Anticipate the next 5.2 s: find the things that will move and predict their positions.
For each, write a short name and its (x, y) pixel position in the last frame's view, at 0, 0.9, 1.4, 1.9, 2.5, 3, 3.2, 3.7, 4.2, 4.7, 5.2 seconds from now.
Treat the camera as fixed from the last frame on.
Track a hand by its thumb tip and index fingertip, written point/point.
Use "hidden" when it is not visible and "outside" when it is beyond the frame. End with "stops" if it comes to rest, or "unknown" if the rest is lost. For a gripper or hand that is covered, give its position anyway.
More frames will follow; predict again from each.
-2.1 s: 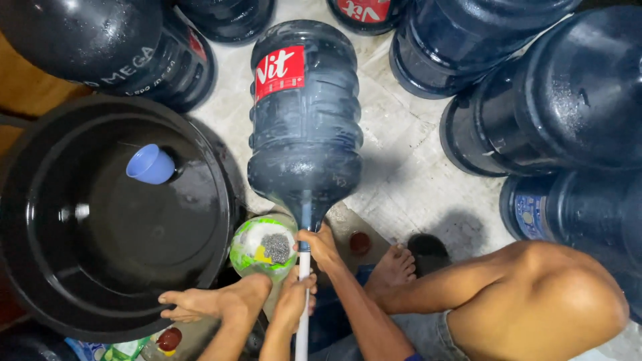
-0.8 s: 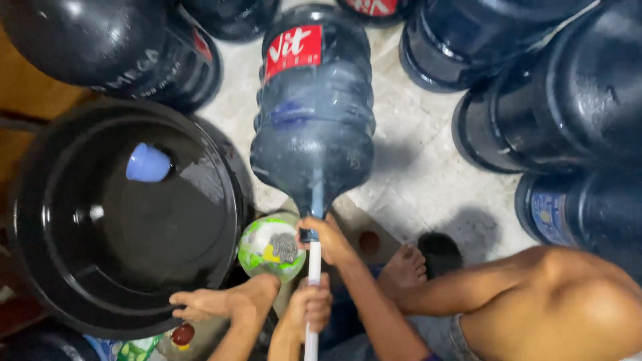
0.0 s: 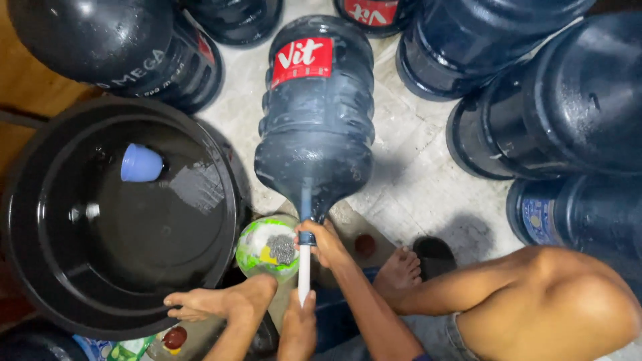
left hand: (310, 294)/(309, 298) (307, 288)/(301, 302) (310, 283)/(310, 279) (308, 274)/(303, 288) (308, 298)/(305, 308) (315, 297)/(308, 296) (315, 294)/(308, 295) (319, 301)/(311, 298) (330, 299)/(316, 305) (321, 289)/(309, 289) (310, 258)/(300, 250)
right hand: (299, 227)/(297, 230) (293, 215)/(291, 224) (288, 218)/(288, 224) (285, 221)/(286, 226) (291, 217)/(289, 224) (287, 219)/(293, 219) (283, 217)/(290, 214) (293, 220)/(295, 221) (295, 223)/(297, 224) stops

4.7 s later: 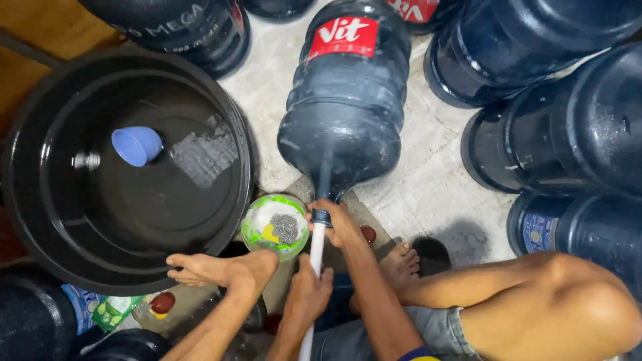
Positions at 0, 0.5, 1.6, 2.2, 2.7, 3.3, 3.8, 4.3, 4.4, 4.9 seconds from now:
blue water jug with red Vit label: (344, 98) (350, 97) (360, 92) (355, 86) (351, 88) (368, 89) (368, 85) (362, 86) (365, 86) (358, 88)
long white-handled bottle brush: (318, 239) (318, 231) (322, 241) (312, 244) (318, 239) (321, 228) (327, 245) (320, 251) (321, 254) (312, 250)
left hand: (329, 270)/(316, 269) (322, 238)/(313, 229) (317, 275)/(319, 293) (315, 294)/(306, 296) (321, 275)/(320, 269) (316, 252)/(318, 279) (313, 273)/(318, 306) (311, 277)/(313, 314) (311, 278)/(318, 311) (310, 283)/(311, 304)
right hand: (311, 205)/(310, 207) (315, 204)/(313, 207) (320, 193)/(318, 196) (312, 194)/(311, 196) (312, 193)/(309, 195) (324, 188)/(320, 192) (327, 188)/(323, 188) (325, 191)/(323, 195) (322, 189)/(319, 194) (319, 189)/(317, 193)

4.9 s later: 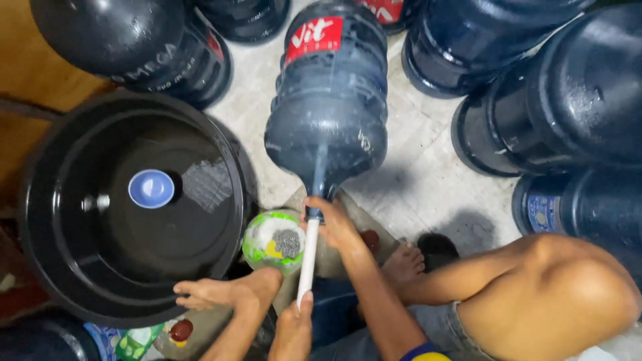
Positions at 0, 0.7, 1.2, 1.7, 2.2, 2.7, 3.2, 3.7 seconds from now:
blue water jug with red Vit label: (329, 98) (338, 97) (345, 122) (336, 118) (334, 116) (334, 114) (329, 114) (326, 110)
long white-handled bottle brush: (308, 261) (308, 272) (340, 264) (320, 258) (320, 258) (317, 256) (326, 252) (308, 250)
left hand: (308, 293)/(314, 315) (311, 315)/(306, 340) (342, 301)/(335, 304) (327, 275)/(326, 272) (329, 271)/(326, 267) (330, 270)/(311, 247) (337, 256)/(335, 258) (309, 287)/(315, 277)
right hand: (306, 200)/(305, 204) (306, 195)/(305, 199) (337, 232)/(342, 233) (315, 230)/(319, 228) (316, 227)/(320, 222) (314, 223)/(320, 216) (314, 224)/(311, 225) (303, 216)/(301, 216)

